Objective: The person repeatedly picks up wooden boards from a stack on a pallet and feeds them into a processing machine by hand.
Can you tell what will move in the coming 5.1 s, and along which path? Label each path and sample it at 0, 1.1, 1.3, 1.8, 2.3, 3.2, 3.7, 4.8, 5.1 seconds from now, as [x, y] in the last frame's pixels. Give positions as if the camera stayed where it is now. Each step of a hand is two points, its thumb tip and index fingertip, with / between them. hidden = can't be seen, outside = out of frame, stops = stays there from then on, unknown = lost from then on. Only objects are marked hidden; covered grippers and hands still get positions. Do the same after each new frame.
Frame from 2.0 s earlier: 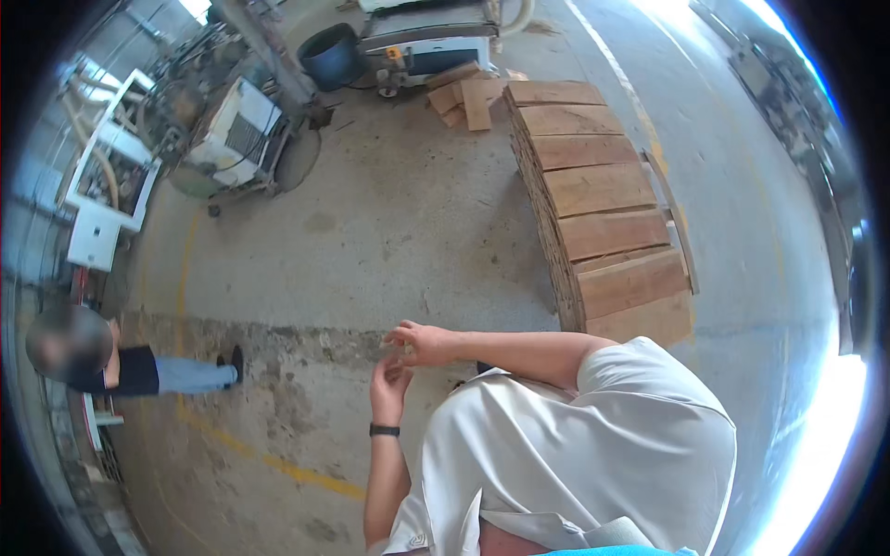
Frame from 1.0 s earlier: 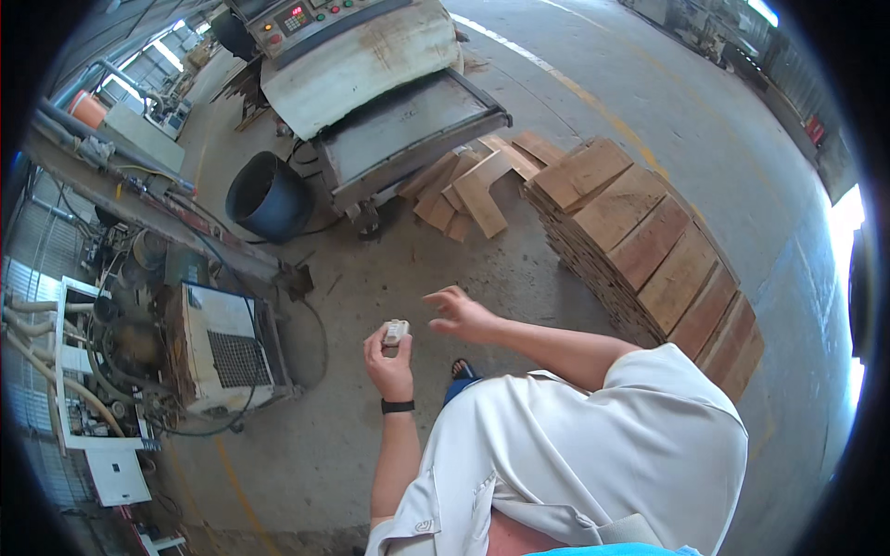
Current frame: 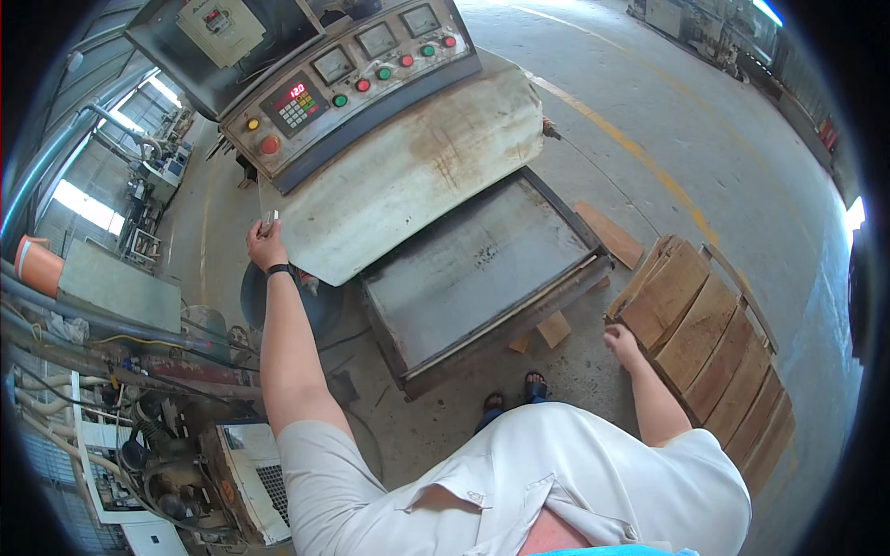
small white case: [268, 222] hidden hidden hidden hidden hidden hidden [269, 197] [269, 197]
brown wooden board: [663, 292] [663, 292] [663, 292] [663, 292] [667, 292] [691, 288] [668, 311] [429, 337] [437, 338]
wide tan wooden board: [695, 331] [695, 331] [695, 331] [695, 331] [698, 330] [726, 336] [727, 352] [552, 309] [562, 312]
left hand: [277, 221]/[260, 221] [573, 368]/[579, 357] [595, 381]/[598, 365] [613, 340]/[608, 319] [631, 327]/[621, 302] [643, 323]/[651, 307] [617, 360]/[615, 343] [454, 416]/[431, 386] [474, 403]/[457, 371]
right hand: [606, 336]/[607, 329] [603, 461]/[608, 459] [629, 464]/[633, 462] [670, 395]/[681, 393] [672, 373]/[690, 386] [706, 399]/[716, 388] [725, 412]/[725, 401] [599, 355]/[600, 349] [609, 352]/[608, 349]

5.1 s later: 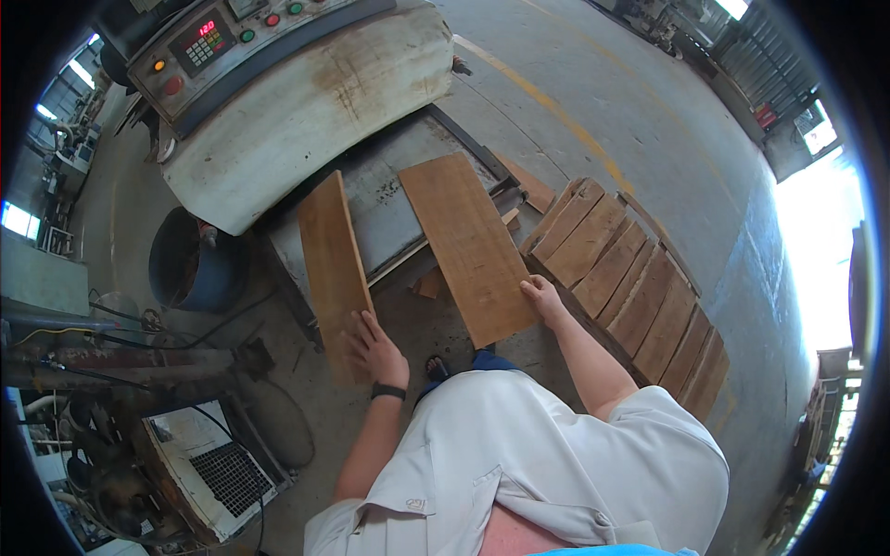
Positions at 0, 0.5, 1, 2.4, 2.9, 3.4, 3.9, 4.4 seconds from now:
brown wooden board: [337, 275] [348, 251] [360, 244] [311, 193] [321, 185] [332, 195] [352, 211] hidden
wide tan wooden board: [467, 247] [486, 207] [448, 201] [371, 170] [375, 161] [375, 158] [375, 158] hidden
left hand: [385, 348]/[363, 314] [405, 306]/[386, 278] [408, 337]/[381, 294] [366, 241]/[356, 206] [348, 230]/[352, 197] [358, 210]/[358, 177] [544, 337]/[547, 315] [597, 334]/[586, 336]
right hand: [521, 283]/[520, 281] [558, 245]/[550, 236] [489, 287]/[462, 267] [407, 213]/[380, 189] [385, 209]/[379, 198] [523, 334]/[524, 328] [530, 475]/[533, 473] [601, 420]/[597, 419]

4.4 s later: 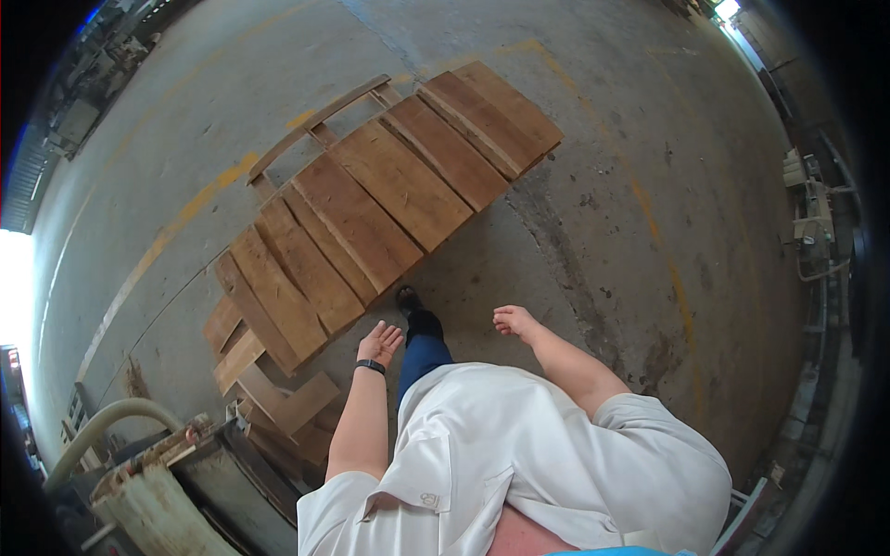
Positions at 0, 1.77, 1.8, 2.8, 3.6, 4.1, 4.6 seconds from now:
reddish tapered wooden board: [357, 220] [342, 202] [342, 203] [298, 140] [319, 220] [298, 437] outside
pale yellowish wooden board: [403, 183] [395, 172] [395, 174] [366, 115] [421, 160] [374, 246] [277, 431]
left hand: [380, 319]/[384, 320] [359, 275]/[343, 288] [362, 275]/[341, 286] [279, 174]/[287, 174] [330, 307]/[319, 285] [359, 479]/[331, 457] outside
right hand: [494, 315]/[493, 313] [460, 224]/[465, 221] [462, 225]/[466, 222] [399, 106]/[397, 111] [483, 189]/[476, 181] [474, 249]/[456, 244] [352, 413]/[336, 404]

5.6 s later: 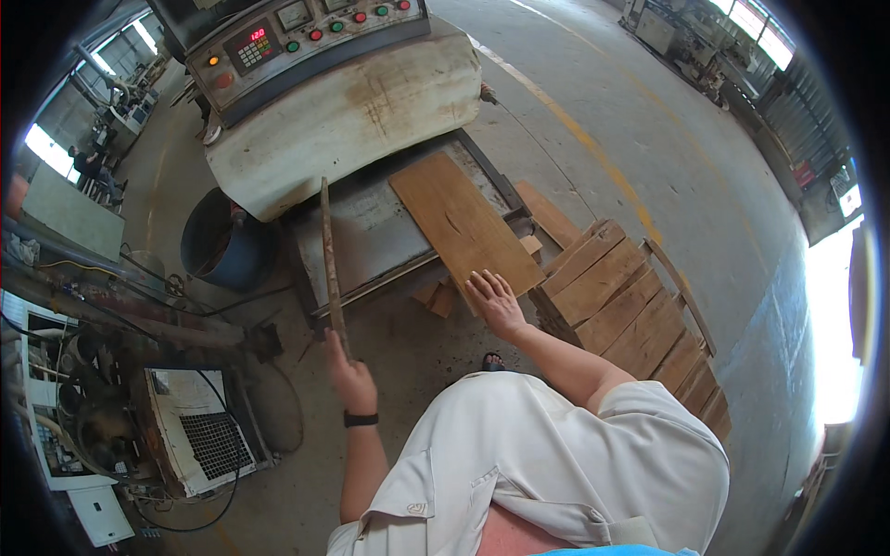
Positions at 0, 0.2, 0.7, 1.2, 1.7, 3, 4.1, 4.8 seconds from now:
reddish tapered wooden board: [332, 264] [353, 260] [366, 255] [360, 231] [342, 219] [338, 199] hidden hidden
pale yellowish wooden board: [463, 229] [461, 219] [455, 218] [417, 208] [395, 194] [391, 169] hidden hidden
left hand: [352, 364]/[332, 332] [393, 338]/[381, 311] [402, 335]/[392, 302] [399, 296]/[385, 264] [375, 269]/[363, 238] [416, 292]/[414, 274] [589, 430]/[599, 421] [658, 427]/[658, 420]
right hand: [483, 308]/[470, 283] [481, 297]/[466, 271] [519, 285]/[494, 256] [462, 253]/[443, 238] [429, 225]/[413, 208] [412, 237]/[403, 218] [488, 512]/[489, 513] [612, 501]/[612, 500]

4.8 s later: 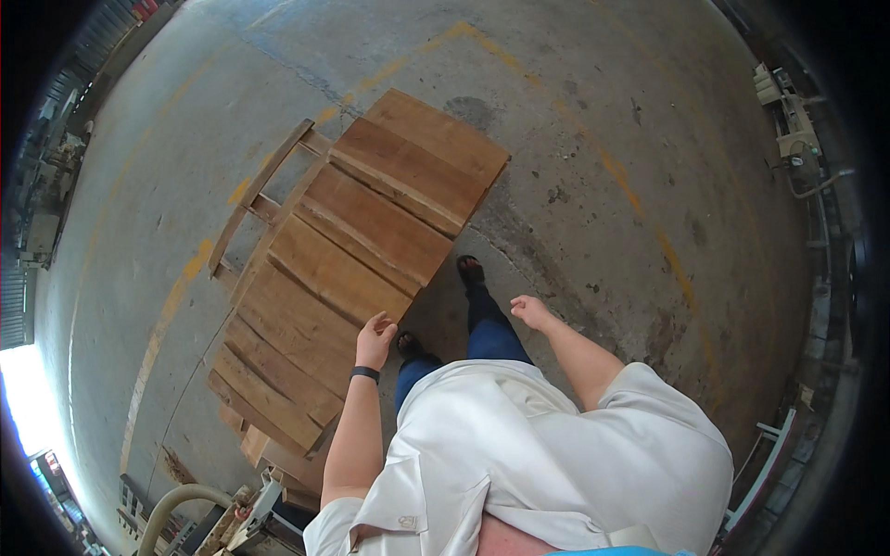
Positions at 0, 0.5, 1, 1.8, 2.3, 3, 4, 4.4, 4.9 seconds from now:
reddish-brown wooden board: [403, 174] [403, 174] [397, 185] [369, 189] [355, 268] [373, 348] outside outside outside
golden-brown wooden board: [439, 135] [441, 142] [432, 149] [445, 160] [482, 215] [506, 249] [334, 535] outside outside
left hand: [394, 326]/[385, 314] [453, 249]/[440, 257] [461, 220]/[437, 237] [367, 261]/[359, 258] [338, 328]/[338, 323] [395, 401]/[380, 394] outside outside outside
right hand: [511, 312]/[510, 304] [503, 185]/[507, 168] [489, 175]/[498, 157] [514, 213]/[507, 199] [523, 255]/[515, 249] [539, 297]/[535, 275] [392, 523]/[369, 510] outside/[338, 550] [352, 553]/outside

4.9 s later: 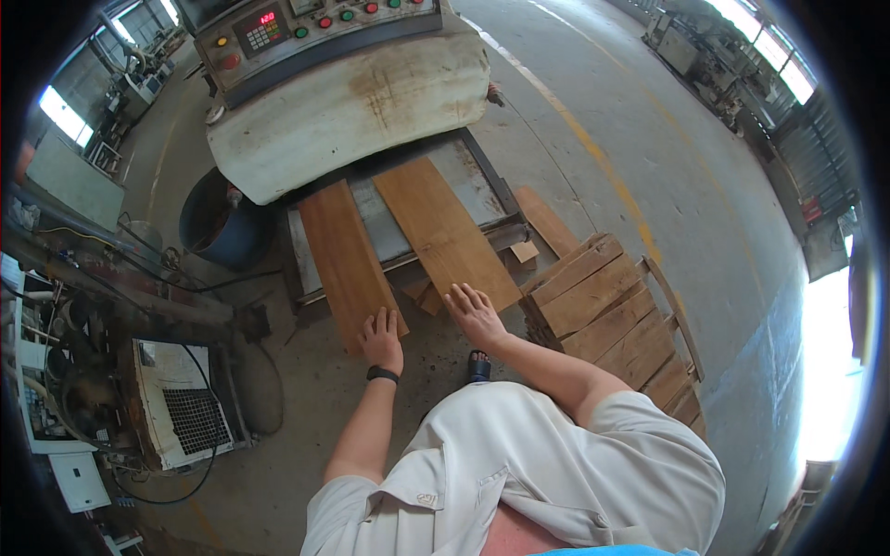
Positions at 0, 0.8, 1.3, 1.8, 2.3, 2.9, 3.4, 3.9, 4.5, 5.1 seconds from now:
reddish-brown wooden board: [348, 261] [345, 219] [331, 201] [331, 190] [337, 180] [341, 190] hidden hidden hidden hidden
golden-brown wooden board: [442, 234] [412, 198] [391, 180] [389, 170] [392, 162] [392, 162] hidden hidden hidden hidden
left hand: [392, 338]/[391, 312] [373, 299]/[364, 267] [361, 266]/[353, 236] [356, 245]/[349, 217] [354, 224]/[347, 200] [419, 242]/[418, 221] [510, 366]/[519, 349] [521, 335]/[523, 317] [535, 305]/[530, 283] [522, 300]/[515, 288]
right hand: [463, 318]/[448, 296] [437, 262]/[423, 240] [410, 222]/[401, 201] [406, 208]/[401, 186] [400, 219]/[396, 202] [510, 360]/[516, 355] [466, 514]/[467, 516] [514, 446]/[520, 444] [563, 362]/[564, 379] [582, 339]/[576, 340]

